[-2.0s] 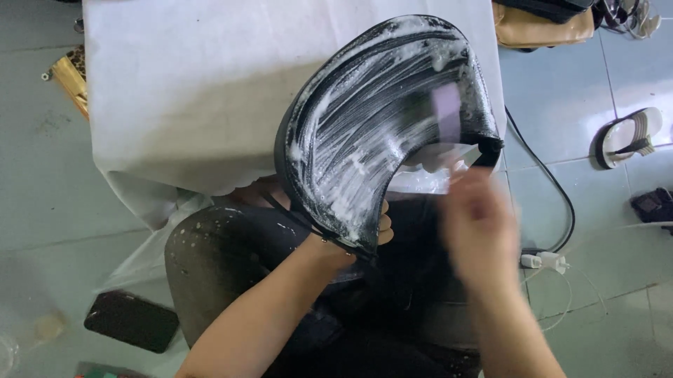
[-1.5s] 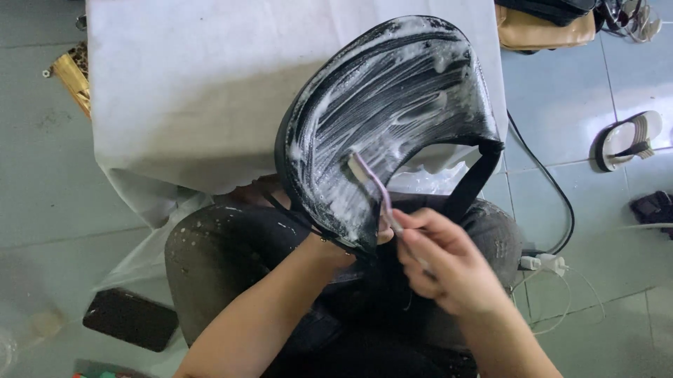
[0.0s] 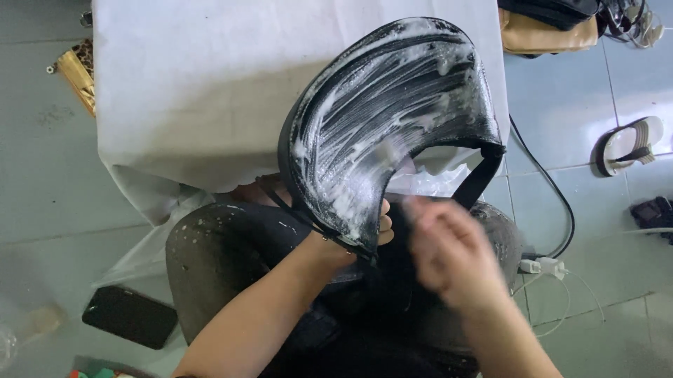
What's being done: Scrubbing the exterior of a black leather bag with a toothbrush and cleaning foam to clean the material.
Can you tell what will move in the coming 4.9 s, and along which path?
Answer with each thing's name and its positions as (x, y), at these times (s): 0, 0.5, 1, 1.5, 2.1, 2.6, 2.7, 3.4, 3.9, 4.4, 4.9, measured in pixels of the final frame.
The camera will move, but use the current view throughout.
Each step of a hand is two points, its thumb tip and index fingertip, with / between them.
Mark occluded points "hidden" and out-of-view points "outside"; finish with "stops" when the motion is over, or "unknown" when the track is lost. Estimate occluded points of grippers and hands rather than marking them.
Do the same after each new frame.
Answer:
lilac and white toothbrush: (410, 189) (430, 177) (384, 213) (426, 182) (410, 193) (420, 197) (412, 195) (377, 230) (421, 182) (407, 198) (377, 244)
left hand: (358, 185)/(356, 209) (365, 193)/(357, 209) (364, 196)/(353, 209) (372, 206)/(357, 215) (359, 183)/(356, 206) (371, 204)/(362, 210) (371, 204)/(355, 212) (346, 192)/(372, 193) (353, 199)/(379, 207) (358, 197)/(344, 205) (352, 187)/(368, 195)
right hand: (429, 220)/(420, 216) (447, 203)/(441, 199) (403, 233)/(386, 235) (437, 208)/(432, 214) (430, 218)/(419, 215) (442, 224)/(434, 232) (426, 218)/(421, 228) (397, 250)/(387, 257) (430, 210)/(420, 207) (423, 228)/(419, 235) (393, 267)/(389, 267)

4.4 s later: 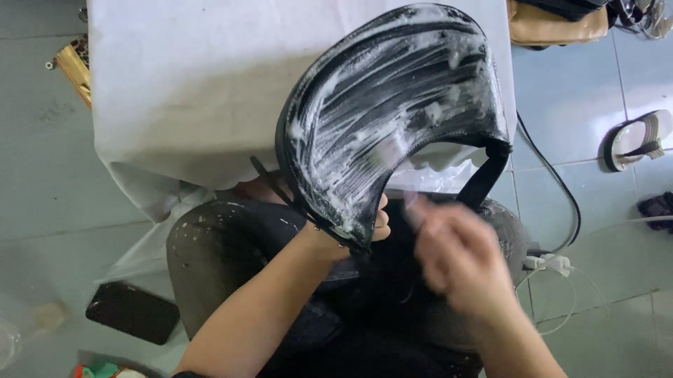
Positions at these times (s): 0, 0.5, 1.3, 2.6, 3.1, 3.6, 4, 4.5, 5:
lilac and white toothbrush: (410, 195) (379, 242) (393, 208) (404, 197) (523, 158) (493, 162) (398, 216) (381, 208) (390, 216)
left hand: (360, 194)/(346, 202) (354, 184)/(371, 192) (353, 170)/(355, 198) (360, 186)/(352, 197) (376, 198)/(349, 206) (377, 206)/(353, 213) (366, 193)/(349, 201) (367, 193)/(358, 199) (368, 199)/(367, 203)
right hand: (427, 226)/(422, 232) (395, 266)/(391, 266) (406, 236)/(404, 246) (421, 233)/(408, 206) (516, 186)/(509, 188) (490, 200)/(481, 194) (419, 246)/(408, 247) (400, 239)/(387, 240) (414, 242)/(396, 227)

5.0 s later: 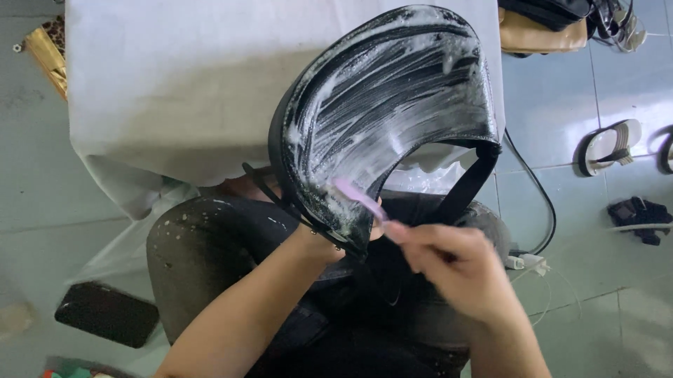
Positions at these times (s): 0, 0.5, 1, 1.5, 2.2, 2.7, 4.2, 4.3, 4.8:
lilac and white toothbrush: (383, 218) (409, 198) (449, 172) (412, 196) (404, 196) (378, 257) (487, 161) (499, 164) (383, 221)
left hand: (359, 201)/(358, 204) (358, 192)/(345, 197) (358, 179)/(352, 202) (356, 187)/(359, 198) (341, 186)/(359, 188) (340, 181)/(359, 191) (367, 211)/(359, 206) (367, 206)/(360, 204) (351, 190)/(360, 198)
right hand: (406, 245)/(389, 230) (436, 235)/(428, 250) (453, 209)/(443, 211) (426, 225)/(420, 234) (419, 223)/(427, 231) (406, 270)/(389, 258) (485, 199)/(480, 179) (494, 201)/(491, 185) (403, 248)/(396, 254)

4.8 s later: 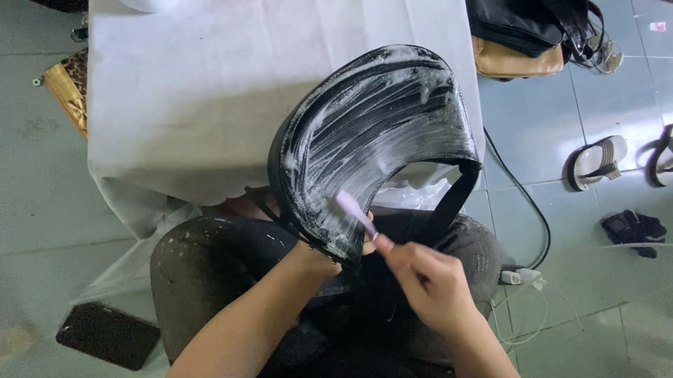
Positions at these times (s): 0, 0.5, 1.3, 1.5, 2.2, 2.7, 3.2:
lilac and white toothbrush: (374, 233) (428, 157) (384, 186) (455, 145) (372, 183) (390, 159) (426, 133)
left hand: (344, 205)/(353, 213) (342, 211)/(364, 202) (342, 202)/(360, 193) (340, 201)/(357, 192) (335, 199)/(357, 205) (360, 216)/(338, 221) (362, 215)/(338, 221)
right hand: (394, 258)/(387, 264) (436, 197)/(425, 187) (402, 223)/(391, 222) (453, 185)/(443, 177) (392, 221)/(374, 198) (407, 199)/(393, 182) (429, 171)/(421, 162)

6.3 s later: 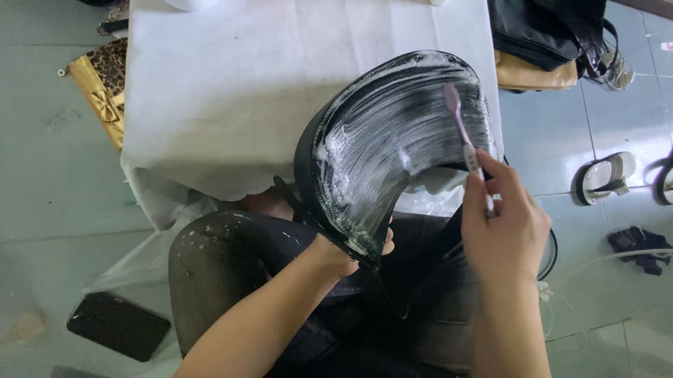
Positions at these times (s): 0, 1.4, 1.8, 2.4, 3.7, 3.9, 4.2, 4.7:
lilac and white toothbrush: (468, 146) (424, 134) (404, 144) (452, 116) (498, 172) (486, 187) (443, 198) (382, 248)
left hand: (382, 221)/(359, 224) (380, 224)/(359, 227) (380, 226)/(358, 229) (377, 222)/(359, 227) (373, 218)/(361, 224) (369, 218)/(359, 227) (367, 214)/(361, 225) (350, 208)/(374, 205)
right hand: (475, 179)/(476, 156) (433, 165)/(435, 145) (414, 176)/(415, 152) (459, 150)/(462, 129) (499, 202)/(503, 184) (487, 218)/(492, 203) (446, 227)/(444, 226) (406, 267)/(391, 257)

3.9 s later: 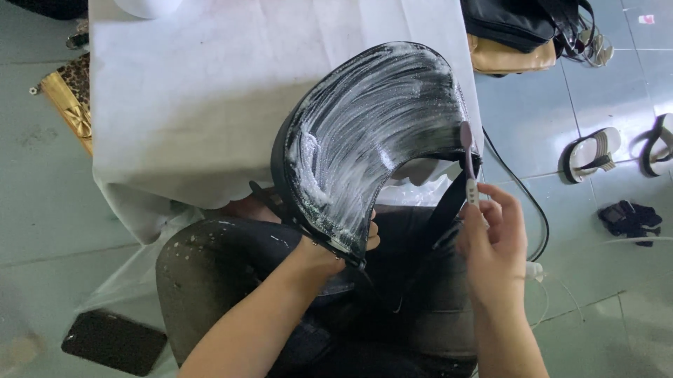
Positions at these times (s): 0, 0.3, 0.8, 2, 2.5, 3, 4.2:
lilac and white toothbrush: (470, 176) (428, 190) (371, 245) (410, 177) (388, 216) (437, 177) (398, 202)
left hand: (356, 216)/(347, 225) (355, 212)/(349, 224) (338, 207)/(362, 202) (355, 213)/(359, 213) (336, 209)/(366, 218) (341, 206)/(361, 215) (334, 198)/(353, 197)
right hand: (473, 207)/(477, 192) (434, 219)/(431, 219) (396, 262)/(381, 254) (423, 206)/(408, 201) (406, 235)/(396, 229) (441, 206)/(439, 212) (418, 226)/(407, 231)

